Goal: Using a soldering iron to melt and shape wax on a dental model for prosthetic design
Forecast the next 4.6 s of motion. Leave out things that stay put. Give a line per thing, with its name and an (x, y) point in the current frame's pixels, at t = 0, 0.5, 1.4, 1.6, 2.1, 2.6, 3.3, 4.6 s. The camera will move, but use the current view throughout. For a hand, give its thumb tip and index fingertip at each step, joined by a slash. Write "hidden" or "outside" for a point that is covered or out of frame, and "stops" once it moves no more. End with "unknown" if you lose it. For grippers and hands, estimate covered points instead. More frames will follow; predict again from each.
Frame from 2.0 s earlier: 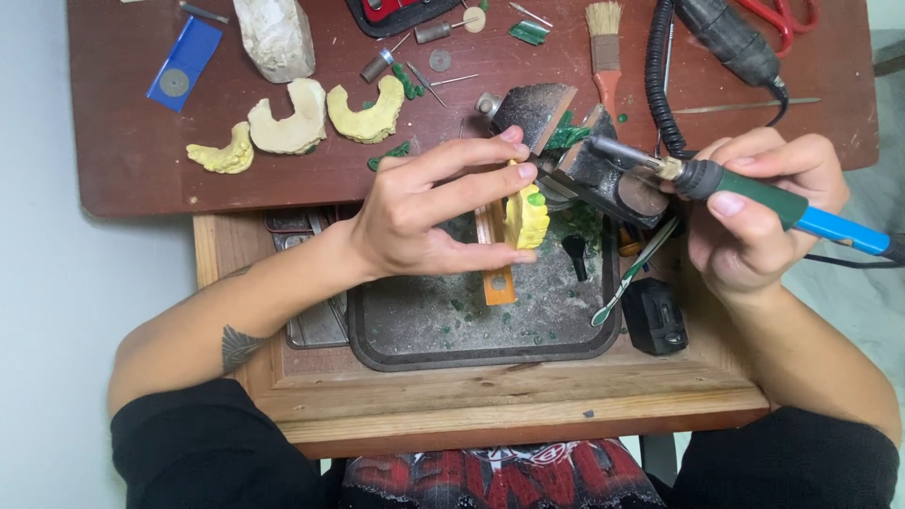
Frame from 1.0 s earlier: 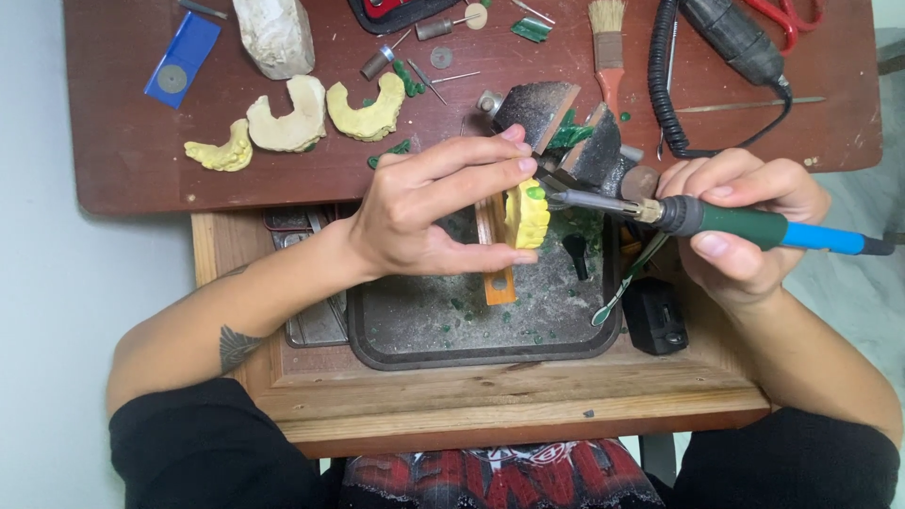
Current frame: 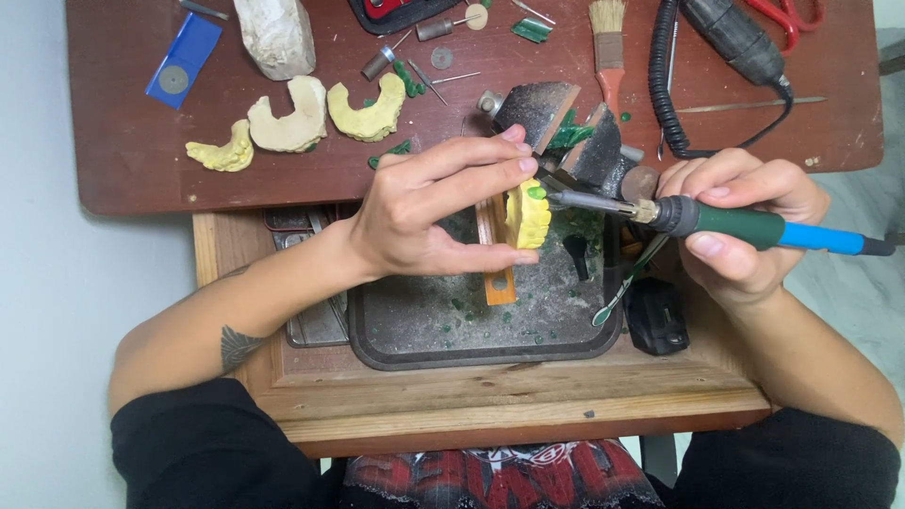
green and blue soldering iron: (721, 221) (722, 221) (759, 196) (750, 195) (746, 194) (746, 193) (723, 222) (721, 223)
right hand: (692, 234)/(715, 201) (691, 236)/(713, 203) (738, 202)/(763, 173) (725, 196)/(753, 176) (718, 198)/(745, 173) (717, 195)/(746, 173) (699, 235)/(720, 203) (695, 237)/(715, 205)

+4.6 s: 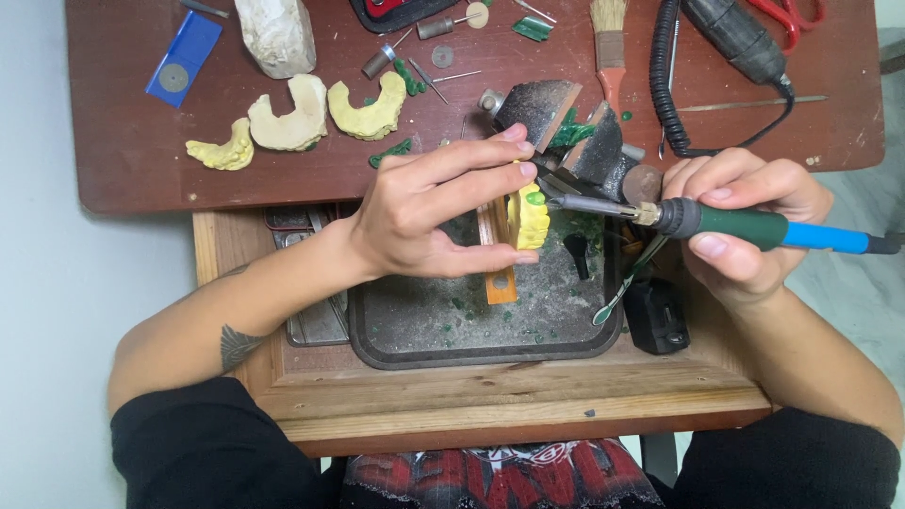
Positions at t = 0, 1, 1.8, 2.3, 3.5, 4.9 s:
green and blue soldering iron: (723, 222) (728, 218) (757, 191) (752, 191) (720, 221) (720, 220)
left hand: (537, 258)/(529, 176) (538, 258)/(531, 176) (532, 231)/(531, 166) (535, 245)/(532, 170) stops
right hand: (696, 236)/(717, 204) (701, 231)/(724, 199) (735, 196)/(761, 170) (732, 191)/(760, 171) (692, 235)/(716, 205) (693, 235)/(718, 202)

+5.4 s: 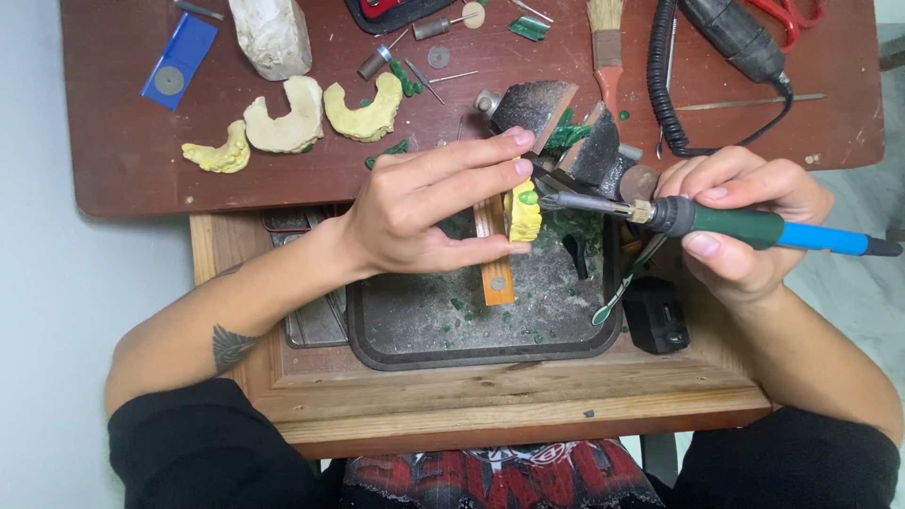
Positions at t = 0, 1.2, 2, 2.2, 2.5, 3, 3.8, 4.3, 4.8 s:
green and blue soldering iron: (718, 221) (740, 201) (759, 186) (758, 185) (758, 185) (728, 218) (713, 228) stops
left hand: (533, 245)/(524, 171) (516, 216)/(528, 194) (530, 229)/(526, 174) (531, 229)/(527, 175) (530, 232)/(526, 175) (524, 228)/(522, 178) stops
right hand: (689, 233)/(712, 203) (731, 215)/(744, 177) (741, 184)/(759, 162) (740, 185)/(760, 161) (738, 185)/(762, 161) (711, 228)/(726, 198) (684, 240)/(704, 208) stops

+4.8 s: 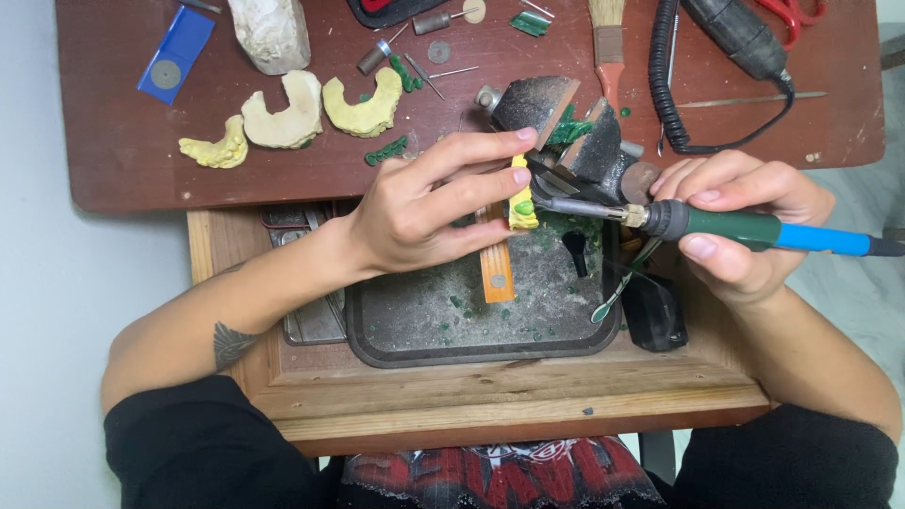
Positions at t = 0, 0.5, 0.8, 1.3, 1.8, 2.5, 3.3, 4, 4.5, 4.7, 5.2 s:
green and blue soldering iron: (714, 225) (740, 210) (752, 188) (751, 188) (721, 222) stops
left hand: (524, 222)/(523, 175) (522, 214)/(523, 176) (524, 213)/(527, 170) (530, 226)/(529, 171) (527, 223)/(527, 172) (528, 226)/(527, 172) (524, 224)/(526, 172) (534, 239)/(527, 170) stops
right hand: (686, 237)/(707, 206) (722, 219)/(742, 186) (732, 194)/(759, 171) (729, 193)/(760, 170) (696, 231)/(720, 201) (691, 234)/(711, 205) (690, 234)/(713, 205) (694, 242)/(718, 208) (692, 243)/(715, 210) (693, 245)/(717, 212) (693, 237)/(718, 207)

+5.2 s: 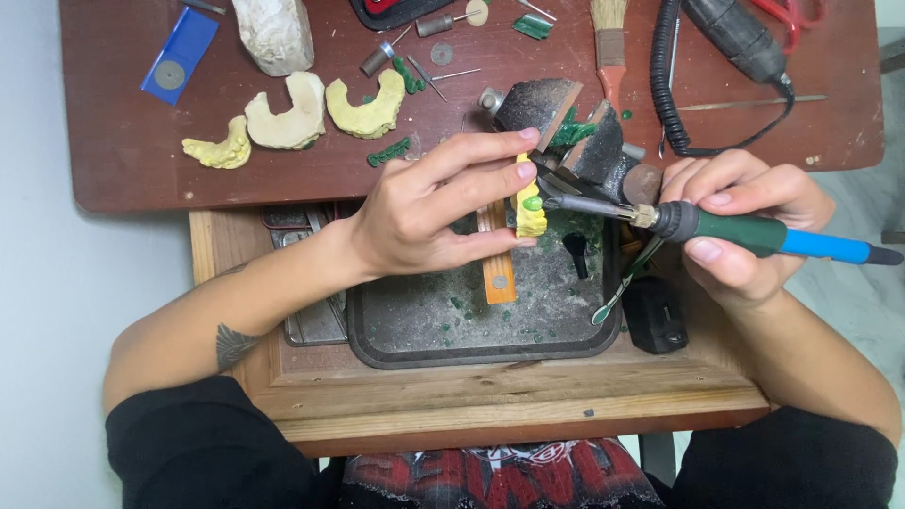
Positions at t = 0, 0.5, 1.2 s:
green and blue soldering iron: (721, 228) (723, 227) (743, 201)
left hand: (536, 240)/(530, 171) (536, 240)/(530, 171) (518, 199)/(530, 173)
right hand: (694, 239)/(720, 209) (695, 239)/(718, 209) (734, 217)/(751, 177)

